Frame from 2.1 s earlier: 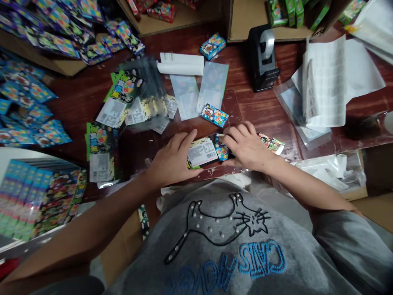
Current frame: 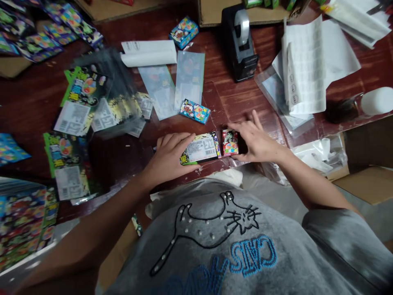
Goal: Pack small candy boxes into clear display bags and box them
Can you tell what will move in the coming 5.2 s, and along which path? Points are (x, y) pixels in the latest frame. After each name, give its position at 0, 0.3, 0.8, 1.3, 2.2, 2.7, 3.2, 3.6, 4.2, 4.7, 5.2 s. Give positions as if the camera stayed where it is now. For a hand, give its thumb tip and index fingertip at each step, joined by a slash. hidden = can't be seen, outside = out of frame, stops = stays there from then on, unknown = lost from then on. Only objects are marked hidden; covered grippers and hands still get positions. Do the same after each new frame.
clear display bag with green and black print: (189, 149) (190, 149) (197, 147) (188, 142) (146, 135) (138, 129) (134, 123) (146, 124) (147, 127) (157, 136) (153, 141)
filled display bag with white label: (68, 168) (68, 168) (68, 168) (68, 168) (68, 168) (68, 168) (68, 168) (68, 168) (57, 145) (59, 148) (59, 148)
red candy box: (230, 142) (217, 143) hidden hidden hidden hidden hidden hidden hidden hidden hidden
green candy box: hidden hidden (228, 141) (216, 130) hidden hidden hidden hidden hidden hidden hidden
curled white sticker sheet: (149, 53) (149, 53) (149, 53) (149, 53) (149, 53) (149, 53) (149, 53) (162, 66) (146, 66) (149, 68) (149, 68)
left hand: (197, 165)/(196, 136) (198, 163)/(197, 134) (201, 163)/(201, 135) (201, 153)/(190, 121) (148, 122)/(156, 122) (154, 117)/(160, 119) (158, 124)/(161, 123) (158, 117)/(160, 120) (114, 59)/(111, 38) (160, 120)/(167, 122) (159, 123)/(161, 124)
right hand: (232, 158)/(227, 124) (220, 162)/(206, 121) (233, 156)/(224, 125) (225, 145)/(205, 113) (176, 121)/(176, 115) (164, 115)/(170, 115) (157, 100)/(165, 106) (133, 48)/(132, 48) (78, 5)/(106, 24) (160, 112)/(139, 92) (166, 119)/(132, 85)

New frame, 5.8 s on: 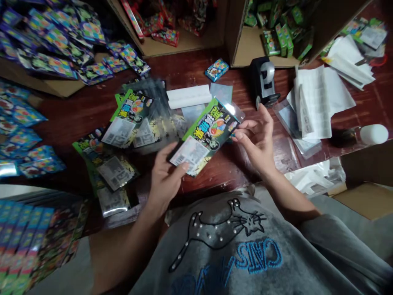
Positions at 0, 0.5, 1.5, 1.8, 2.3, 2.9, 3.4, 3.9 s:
clear display bag with green and black print: (206, 138) (203, 179) (193, 195) (193, 195) (198, 194) (126, 159) (78, 215) (78, 209)
filled display bag with white label: (106, 161) (106, 161) (106, 161) (106, 161) (106, 161) (101, 169) hidden hidden
left hand: (188, 164)/(173, 146) (200, 172)/(186, 151) (187, 164)/(184, 165) (188, 175)/(186, 168) (189, 173)/(189, 169) (140, 168)/(122, 155) (122, 221)/outside (97, 215)/(104, 194)
right hand: (236, 139)/(260, 103) (216, 160)/(227, 122) (198, 163)/(197, 121) (207, 172)/(194, 144) (198, 169)/(196, 162) (151, 111)/(152, 103) (87, 169)/(78, 148) (148, 185)/(140, 182)

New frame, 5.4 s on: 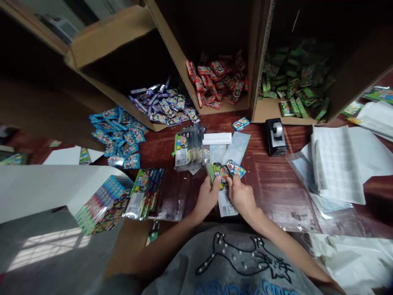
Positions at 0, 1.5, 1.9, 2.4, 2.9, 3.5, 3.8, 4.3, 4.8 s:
blue candy box: (235, 169) (241, 178) (239, 174) (238, 168) stops
purple candy box: hidden (258, 180) (254, 184) (248, 174) stops
red candy box: hidden hidden hidden hidden (228, 102) (262, 172) (272, 168) (269, 179) (260, 178)
green candy box: hidden (282, 108) (282, 108) (282, 108) (281, 109) (279, 184) (284, 196) (280, 188) (279, 181)
left hand: (219, 178)/(220, 177) (260, 168)/(256, 168) (250, 188)/(260, 179) (238, 123)/(244, 115) (229, 108)/(229, 101) (268, 165)/(270, 163) (270, 166)/(274, 161) (261, 187)/(282, 175) (208, 188)/(234, 176)
right hand: (227, 180)/(229, 182) (284, 171)/(290, 163) (282, 110)/(294, 98) (294, 95)/(297, 104) (282, 123)/(282, 105) (267, 198)/(285, 177) (273, 207)/(291, 190) (268, 199)/(288, 174) (248, 191)/(253, 161)

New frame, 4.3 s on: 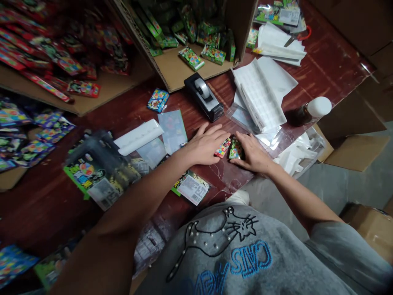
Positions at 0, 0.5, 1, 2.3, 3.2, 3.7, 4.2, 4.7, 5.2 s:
clear display bag with green and black print: (184, 182) (183, 182) (185, 184) (185, 183) (186, 182) (188, 180) (189, 177) (199, 182) (192, 188)
purple candy box: (203, 154) (203, 154) (205, 154) (208, 169) hidden hidden hidden hidden hidden
red candy box: (223, 147) (215, 152) hidden (221, 162) (212, 166) (208, 167) hidden hidden hidden
green candy box: (235, 148) (231, 143) (227, 138) hidden (224, 159) (218, 160) (207, 164) hidden hidden
left hand: (221, 158)/(231, 135) (172, 198)/(190, 168) (188, 198)/(203, 181) (196, 193)/(187, 170) (200, 190)/(190, 166) (202, 188)/(191, 166) (204, 182)/(189, 162) (185, 176)/(173, 162) (164, 173)/(162, 170)
right hand: (231, 164)/(235, 131) (212, 170)/(199, 139) (200, 165)/(189, 149) (220, 177)/(200, 161) (220, 176)/(202, 161) (228, 173)/(207, 148) (216, 175)/(196, 155) (195, 164)/(191, 158) (185, 170)/(182, 164)

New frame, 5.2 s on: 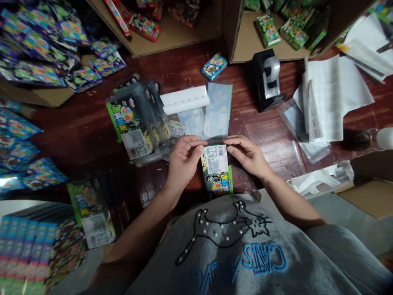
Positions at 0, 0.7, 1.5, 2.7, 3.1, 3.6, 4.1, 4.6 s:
curled white sticker sheet: (185, 99) (185, 99) (191, 100) (204, 100) (197, 87) stops
left hand: (204, 145)/(201, 141) (216, 149)/(214, 148) (182, 101)/(179, 84) (197, 74)/(191, 82) (201, 118)/(197, 108) (206, 132)/(204, 124) (219, 142)/(215, 143) (219, 150)/(219, 147)
right hand: (227, 150)/(223, 142) (229, 147)/(228, 148) (202, 88)/(198, 76) (219, 68)/(218, 76) (241, 93)/(238, 91) (222, 127)/(226, 98) (229, 142)/(240, 95) (235, 144)/(259, 96)

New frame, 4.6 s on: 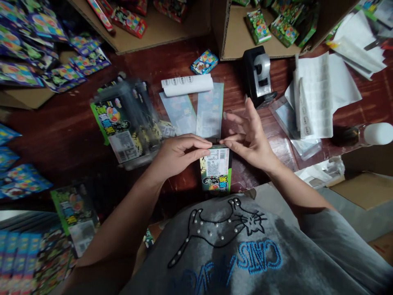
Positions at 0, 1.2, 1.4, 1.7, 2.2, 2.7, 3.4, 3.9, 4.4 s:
clear display bag with green and black print: (216, 169) (216, 172) (210, 168) (216, 151) (217, 173) (214, 176) (216, 182) (219, 190) (192, 197)
left hand: (211, 151)/(211, 147) (216, 156)/(212, 151) (207, 149)/(194, 139) (191, 155)/(171, 129) (212, 174)/(203, 157) (202, 159)/(201, 153) (212, 165)/(210, 163) (213, 181)/(211, 178) (144, 214)/(135, 201)
right hand: (226, 144)/(249, 95) (219, 151)/(216, 117) (234, 150)/(247, 108) (251, 146)/(279, 116) (228, 156)/(233, 120) (221, 161)/(231, 129) (222, 162)/(229, 123) (221, 184)/(220, 178) (168, 184)/(170, 176)

